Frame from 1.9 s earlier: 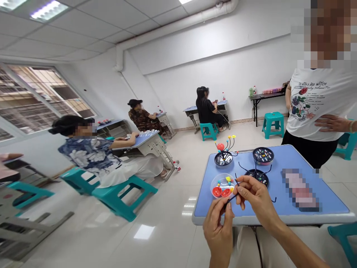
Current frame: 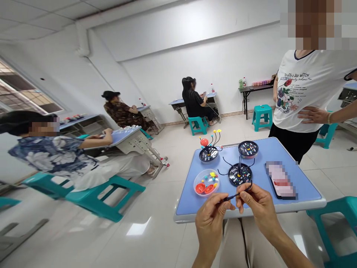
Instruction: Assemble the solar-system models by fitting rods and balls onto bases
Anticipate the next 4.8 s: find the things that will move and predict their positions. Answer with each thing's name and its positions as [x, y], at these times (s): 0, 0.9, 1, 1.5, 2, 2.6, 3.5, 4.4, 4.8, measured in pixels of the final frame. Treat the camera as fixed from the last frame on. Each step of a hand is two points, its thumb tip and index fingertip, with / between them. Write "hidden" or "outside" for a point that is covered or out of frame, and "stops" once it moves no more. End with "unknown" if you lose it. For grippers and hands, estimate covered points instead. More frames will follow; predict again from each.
bent black rod: [238, 194] [246, 198] [247, 191] [248, 180] [248, 184] stops
left hand: [228, 201]/[228, 197] [240, 202]/[241, 198] [243, 197]/[245, 193] [241, 174]/[246, 173] [236, 169]/[239, 163] [236, 168]/[242, 163] [236, 167]/[242, 163] [236, 168]/[242, 161] [238, 167]/[241, 160]
right hand: [241, 191]/[238, 195] [247, 196]/[245, 200] [249, 189]/[248, 194] [246, 178]/[240, 179] [240, 166]/[238, 170] [241, 168]/[240, 174] [242, 162]/[239, 162] [244, 168]/[234, 168] [243, 161]/[238, 165]

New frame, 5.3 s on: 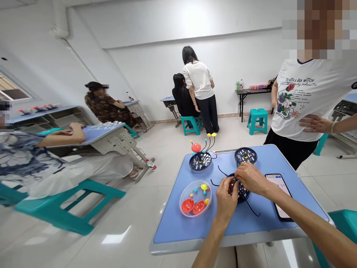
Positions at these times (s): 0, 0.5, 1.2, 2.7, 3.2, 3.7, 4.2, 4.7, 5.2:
red half-sphere shell: [187, 205] [187, 205] [187, 205] [188, 208] [192, 242] [209, 251] [212, 257] [198, 223] [184, 251]
red half-sphere shell: [199, 208] [199, 208] [199, 208] [191, 220] outside [237, 240] [242, 235] [240, 167] [199, 235]
left hand: [236, 183]/[237, 178] [234, 182]/[237, 183] [223, 221]/[220, 205] [181, 201]/[185, 203] [194, 231]/[193, 226] outside/[208, 231] outside/[214, 235] [206, 233]/[203, 208] outside/[192, 224]
right hand: [239, 175]/[238, 181] [242, 178]/[239, 184] [253, 165]/[243, 166] [201, 214]/[195, 217] outside [244, 241]/[237, 223] [249, 242]/[243, 224] [237, 169]/[235, 165] [200, 251]/[195, 218]

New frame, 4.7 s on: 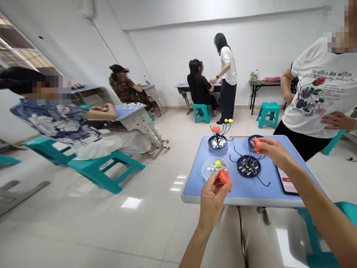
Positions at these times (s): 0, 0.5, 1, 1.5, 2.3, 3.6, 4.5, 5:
red half-sphere shell: [224, 177] [219, 187] [229, 195] [230, 195] [230, 197] [237, 193] [261, 181] [256, 152]
red half-sphere shell: [258, 144] [229, 179] [234, 194] [235, 195] [235, 196] [244, 193] [267, 180] [260, 151]
left hand: [232, 181]/[227, 169] [217, 191]/[222, 175] [234, 202]/[235, 182] [233, 201]/[238, 181] [234, 200]/[241, 186] [233, 193]/[242, 181] [267, 191]/[249, 170] [246, 175]/[244, 172]
right hand: [255, 145]/[253, 143] [232, 185]/[226, 169] [238, 202]/[228, 186] [240, 202]/[230, 188] [240, 200]/[226, 191] [239, 206]/[240, 199] [268, 178]/[258, 183] [257, 149]/[256, 154]

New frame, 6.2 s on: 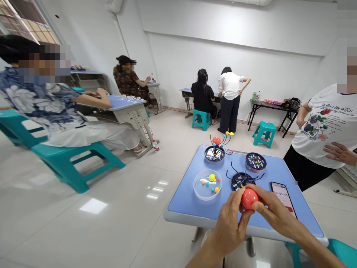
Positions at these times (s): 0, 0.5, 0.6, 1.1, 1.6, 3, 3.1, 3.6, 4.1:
red half-sphere shell: [247, 199] [246, 205] [246, 203] [246, 202] [255, 171] [247, 173] stops
red half-sphere shell: [253, 199] [252, 206] [251, 203] [252, 202] [259, 170] [251, 173] stops
left hand: [250, 210]/[247, 188] [254, 215]/[247, 190] [253, 214]/[247, 189] [254, 211]/[245, 183] [241, 208]/[241, 202] [246, 182]/[249, 176] [246, 182]/[249, 176] [245, 183]/[246, 174] [213, 195]/[215, 189]
right hand: [251, 201]/[242, 198] [254, 209]/[241, 193] [253, 206]/[239, 194] [248, 201]/[239, 201] [256, 169]/[255, 174] [251, 178]/[242, 171] [251, 178]/[242, 171] [251, 179]/[242, 168] [222, 179]/[218, 181]

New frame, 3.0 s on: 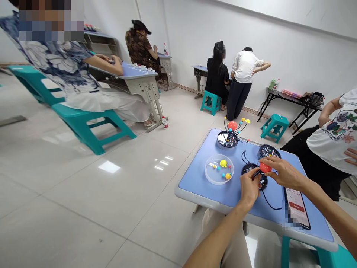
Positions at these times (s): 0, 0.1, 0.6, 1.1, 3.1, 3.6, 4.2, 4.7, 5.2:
yellow planet ball: [223, 163] [223, 163] [223, 163] [223, 163] [266, 149] [265, 152] stops
left hand: [261, 174]/[263, 169] [261, 174]/[264, 169] [259, 175]/[260, 166] [227, 181]/[228, 175] [264, 146]/[261, 145] [262, 158]/[260, 159] [260, 159]/[261, 159] stops
right hand: [267, 171]/[257, 163] [267, 171]/[258, 162] [266, 172]/[257, 160] [237, 167]/[231, 168] [269, 154]/[263, 150] [267, 155]/[262, 153] [269, 156]/[264, 155] [269, 157]/[266, 158] [265, 157]/[268, 158]

